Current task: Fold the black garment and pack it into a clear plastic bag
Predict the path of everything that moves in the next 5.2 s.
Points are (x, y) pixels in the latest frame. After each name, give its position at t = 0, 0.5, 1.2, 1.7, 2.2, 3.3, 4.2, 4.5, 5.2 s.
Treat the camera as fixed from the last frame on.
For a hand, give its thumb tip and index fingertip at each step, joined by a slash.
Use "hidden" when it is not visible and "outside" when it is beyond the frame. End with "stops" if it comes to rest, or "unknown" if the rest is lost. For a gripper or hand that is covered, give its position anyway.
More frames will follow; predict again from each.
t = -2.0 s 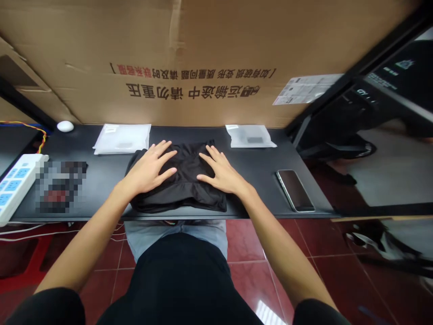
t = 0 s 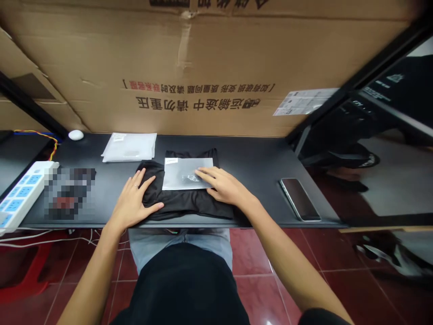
frosted clear plastic bag: (187, 173) (193, 171) (188, 174) (192, 174) (190, 174) (191, 171) (142, 141) (134, 143) (134, 144)
black garment: hidden hidden hidden hidden hidden hidden (198, 201) (199, 197) (211, 177)
left hand: (161, 201)/(155, 176) (199, 183)/(199, 179) (216, 182)/(214, 186) (178, 187)/(181, 188) (178, 188)/(176, 184) (171, 170)/(165, 165) (124, 138)/(121, 133) (119, 138)/(110, 139) (133, 158)/(118, 144)
right hand: (209, 186)/(194, 173) (221, 181)/(216, 180) (221, 186)/(215, 186) (221, 183)/(216, 185) (221, 182)/(218, 184) (197, 185)/(189, 174) (218, 201)/(201, 199) (217, 200)/(205, 196) (229, 177)/(218, 172)

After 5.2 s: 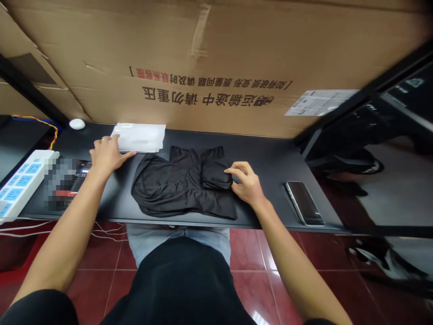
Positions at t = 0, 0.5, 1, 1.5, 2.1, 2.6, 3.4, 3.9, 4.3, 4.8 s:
black garment: (216, 175) (216, 176) (219, 178) (198, 177) (197, 179) (185, 175) (186, 192) (192, 194) (188, 183) (190, 185)
left hand: (136, 152)/(121, 136) (216, 180)/(210, 173) (210, 182)/(221, 165) (176, 185)/(173, 172) (173, 170)/(172, 167) (145, 174)/(143, 163) (138, 215)/(147, 212) (173, 179)/(178, 178) (175, 143)/(180, 140) (175, 205)/(167, 170)
right hand: (235, 176)/(224, 171) (233, 181)/(226, 172) (233, 182)/(229, 174) (225, 187)/(223, 180) (228, 181)/(226, 179) (227, 176)/(225, 167) (237, 218)/(232, 217) (223, 185)/(219, 183) (225, 141)/(225, 144) (205, 210)/(205, 176)

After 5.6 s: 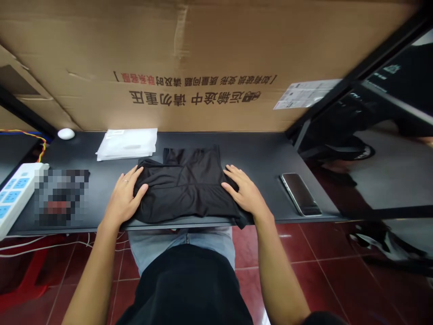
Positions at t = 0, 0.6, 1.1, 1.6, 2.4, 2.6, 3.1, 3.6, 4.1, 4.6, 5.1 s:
black garment: (186, 187) (186, 187) (186, 187) (186, 187) (186, 187) (186, 187) (186, 187) (186, 187) (186, 187) (187, 185) (190, 195)
left hand: (146, 185)/(144, 167) (146, 185)/(144, 167) (146, 185)/(144, 169) (146, 185)/(144, 169) (147, 185)/(144, 170) (147, 185)/(144, 170) (147, 186)/(144, 170) (153, 181)/(147, 194) (173, 165)/(169, 168) (171, 151)/(175, 147) (166, 184)/(171, 183)
right hand: (223, 183)/(221, 170) (223, 183)/(221, 171) (223, 183)/(221, 171) (223, 183)/(221, 172) (224, 183)/(222, 172) (224, 183)/(222, 172) (224, 183)/(222, 172) (210, 192)/(206, 188) (191, 186)/(194, 191) (218, 148)/(216, 147) (226, 184)/(223, 185)

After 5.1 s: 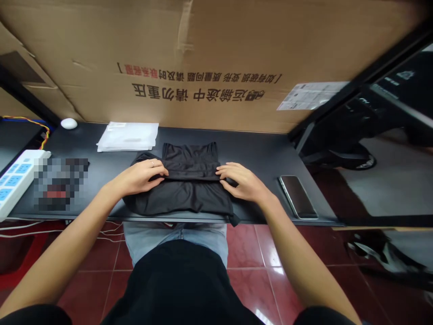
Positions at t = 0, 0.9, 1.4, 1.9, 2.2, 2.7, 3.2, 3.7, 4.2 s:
black garment: (186, 190) (183, 190) (184, 182) (180, 173) (176, 174) (175, 173) (186, 172) stops
left hand: (163, 178)/(168, 177) (140, 215)/(152, 208) (135, 195)/(137, 193) (140, 158)/(137, 150) (133, 173)/(129, 174) (133, 168)/(128, 170) (176, 167)/(176, 166) (185, 176)/(184, 172) (175, 172)/(165, 177)
right hand: (222, 182)/(220, 183) (228, 225)/(219, 203) (233, 196)/(227, 196) (219, 165)/(218, 157) (210, 192)/(204, 181) (162, 202)/(161, 179) (174, 189)/(171, 174) (203, 186)/(188, 177) (202, 188)/(186, 178)

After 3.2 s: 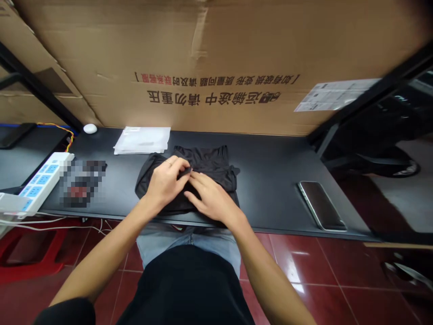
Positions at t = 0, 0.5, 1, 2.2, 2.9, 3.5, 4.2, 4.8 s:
frosted clear plastic bag: (143, 139) (143, 139) (143, 139) (143, 139) (143, 139) (147, 140) (152, 139) (204, 171)
black garment: (198, 175) (203, 174) (201, 176) (197, 180) (198, 188) (214, 187) (212, 186) (202, 196)
left hand: (187, 170)/(187, 168) (196, 179)/(195, 175) (186, 175)/(176, 180) (193, 176)/(181, 176) (202, 170)/(200, 173) (141, 146)/(144, 136) (145, 144)/(147, 141) (185, 173)/(193, 173)
right hand: (185, 192)/(182, 177) (214, 189)/(199, 180) (213, 192)/(197, 181) (217, 191)/(204, 189) (206, 190)/(196, 193) (228, 195)/(202, 179) (225, 192)/(206, 173) (213, 192)/(190, 183)

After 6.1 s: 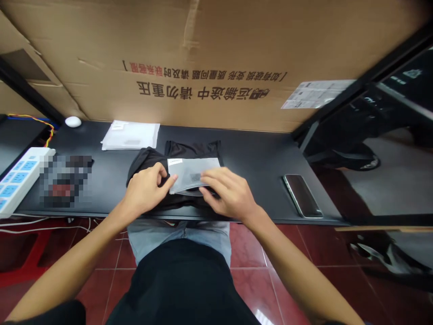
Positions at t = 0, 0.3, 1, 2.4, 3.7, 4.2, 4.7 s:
frosted clear plastic bag: (193, 174) (194, 175) (195, 174) (190, 173) (256, 139) stops
black garment: (179, 200) (179, 200) (179, 200) (179, 200) (179, 200) (186, 179) (185, 184)
left hand: (177, 179)/(167, 179) (180, 188)/(170, 192) (183, 184)/(166, 191) (181, 173)/(167, 199) (173, 175)/(174, 171) (172, 144)/(172, 142) (165, 167)/(170, 164)
right hand: (199, 192)/(194, 181) (185, 188)/(181, 166) (176, 191)/(174, 189) (199, 190)/(198, 155) (234, 142)/(234, 134) (216, 144)/(214, 142) (226, 170)/(225, 169)

